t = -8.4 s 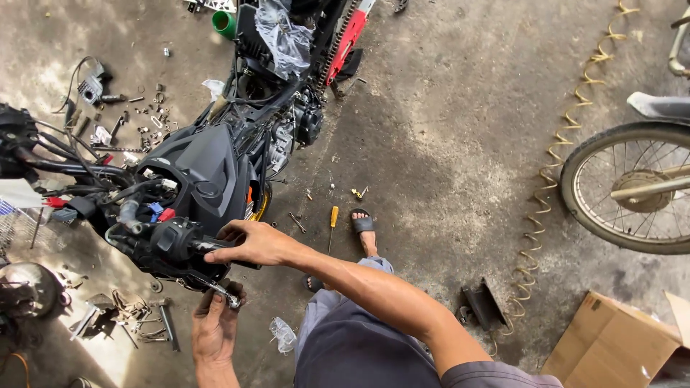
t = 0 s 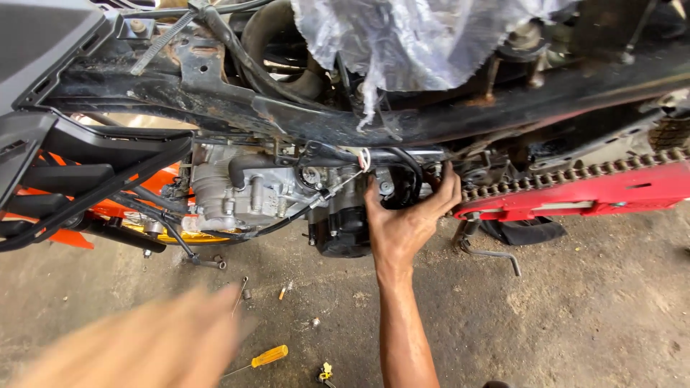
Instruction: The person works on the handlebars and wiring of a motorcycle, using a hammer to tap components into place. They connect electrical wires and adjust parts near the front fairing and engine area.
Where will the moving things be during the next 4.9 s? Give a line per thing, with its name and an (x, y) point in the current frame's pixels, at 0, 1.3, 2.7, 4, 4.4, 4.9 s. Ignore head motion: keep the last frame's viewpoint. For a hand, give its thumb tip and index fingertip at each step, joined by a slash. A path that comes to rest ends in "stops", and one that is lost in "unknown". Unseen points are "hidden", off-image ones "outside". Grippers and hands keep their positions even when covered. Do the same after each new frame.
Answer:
right hand: (376, 180)/(452, 163) (377, 191)/(433, 173) (397, 203)/(410, 186) stops

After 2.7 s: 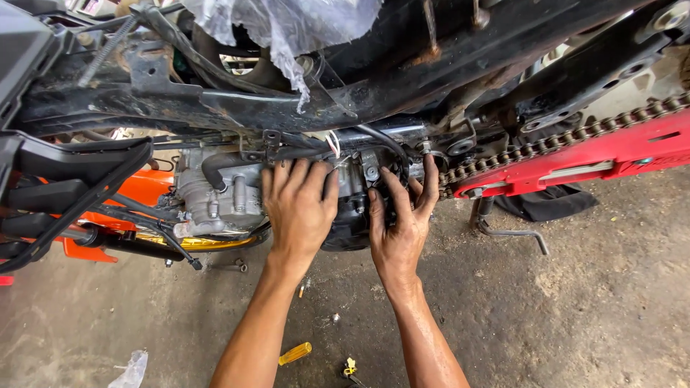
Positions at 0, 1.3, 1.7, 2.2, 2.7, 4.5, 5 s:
left hand: (333, 171)/(330, 171) (340, 167)/(337, 169) (328, 158)/(330, 160) (341, 169)/(338, 168) (341, 167)/(331, 166) unknown

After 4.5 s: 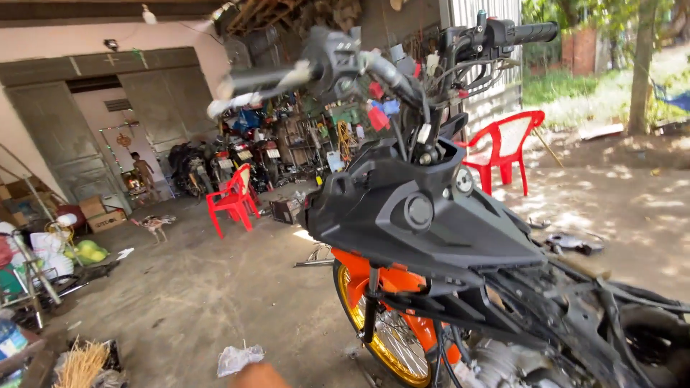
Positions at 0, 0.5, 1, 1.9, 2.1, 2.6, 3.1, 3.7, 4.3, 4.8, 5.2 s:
motorcycle handlebar: (415, 92) (415, 92) (415, 92) (438, 99) (443, 105) (439, 97) (436, 102) (442, 105) (431, 107) stops
black clutch lever with worn silver tip: (253, 97) (253, 97) (253, 97) (317, 130) (318, 142) (317, 127) (332, 114) (330, 129) (310, 138) (306, 133) (303, 130)
clutch cable with metal elbow: hidden (368, 101) (368, 101) (383, 105) (387, 110) (384, 107) (379, 102) (376, 113) (377, 117) (377, 108) (378, 110)

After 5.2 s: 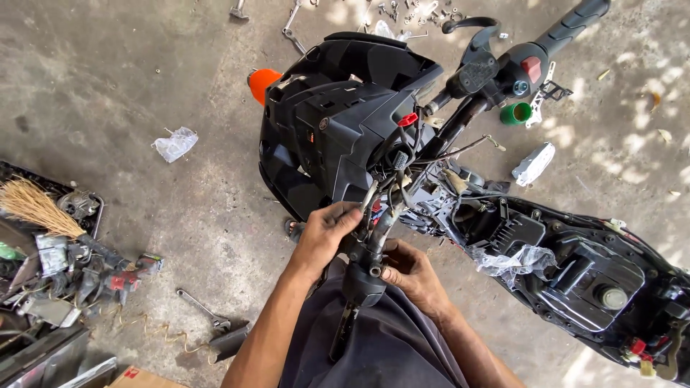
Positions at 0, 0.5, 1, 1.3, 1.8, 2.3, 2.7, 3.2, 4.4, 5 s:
motorcycle handlebar: (418, 167) (423, 170) (434, 171) (437, 173) (443, 182) (445, 176) (441, 171) (429, 169) (434, 167) (420, 180)
clutch cable with metal elbow: (369, 197) (372, 192) (375, 191) (376, 191) (376, 194) (379, 194) (376, 194) (373, 179) (368, 196) (368, 202)
left hand: (361, 207)/(364, 209) (380, 202)/(377, 209) (392, 205)/(383, 218) (392, 203)/(382, 222) (391, 203)/(381, 209) (386, 205)/(377, 195) (375, 208)/(367, 191) (386, 180)/(382, 173) (358, 190)/(360, 193) (369, 214)/(369, 196)
right hand: (376, 271)/(373, 251) (376, 272)/(374, 250) (375, 271)/(373, 251) (374, 272)/(372, 253) (397, 252)/(389, 234) (392, 211)/(384, 210) (385, 214)/(385, 209) (379, 217)/(381, 205) (366, 222)/(363, 218) (405, 225)/(397, 214)

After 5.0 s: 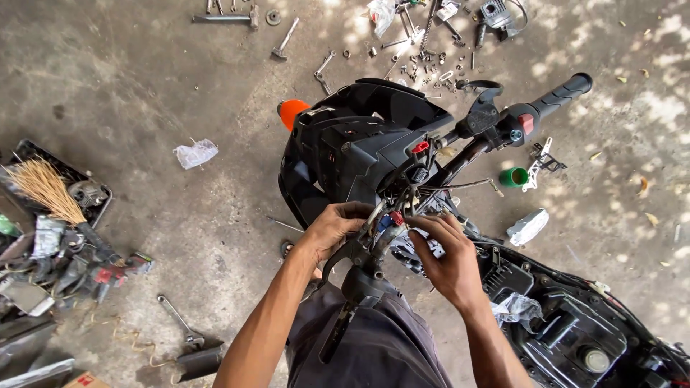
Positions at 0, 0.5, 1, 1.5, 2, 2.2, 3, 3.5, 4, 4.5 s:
motorcycle handlebar: (426, 194) (417, 188) (416, 188) (420, 187) (419, 189) (418, 186) (424, 189) (410, 189) stops
left hand: (375, 225)/(377, 211) (366, 226)/(372, 217) (373, 226)/(376, 221) (377, 225)/(381, 220) (370, 221)/(377, 206) (370, 221)/(376, 211) (366, 221)/(366, 209) (365, 226)/(363, 212) (364, 222)/(367, 214) (361, 214)/(362, 215)
right hand: (408, 233)/(402, 222) (399, 227)/(378, 219) (395, 228)/(378, 228) stops

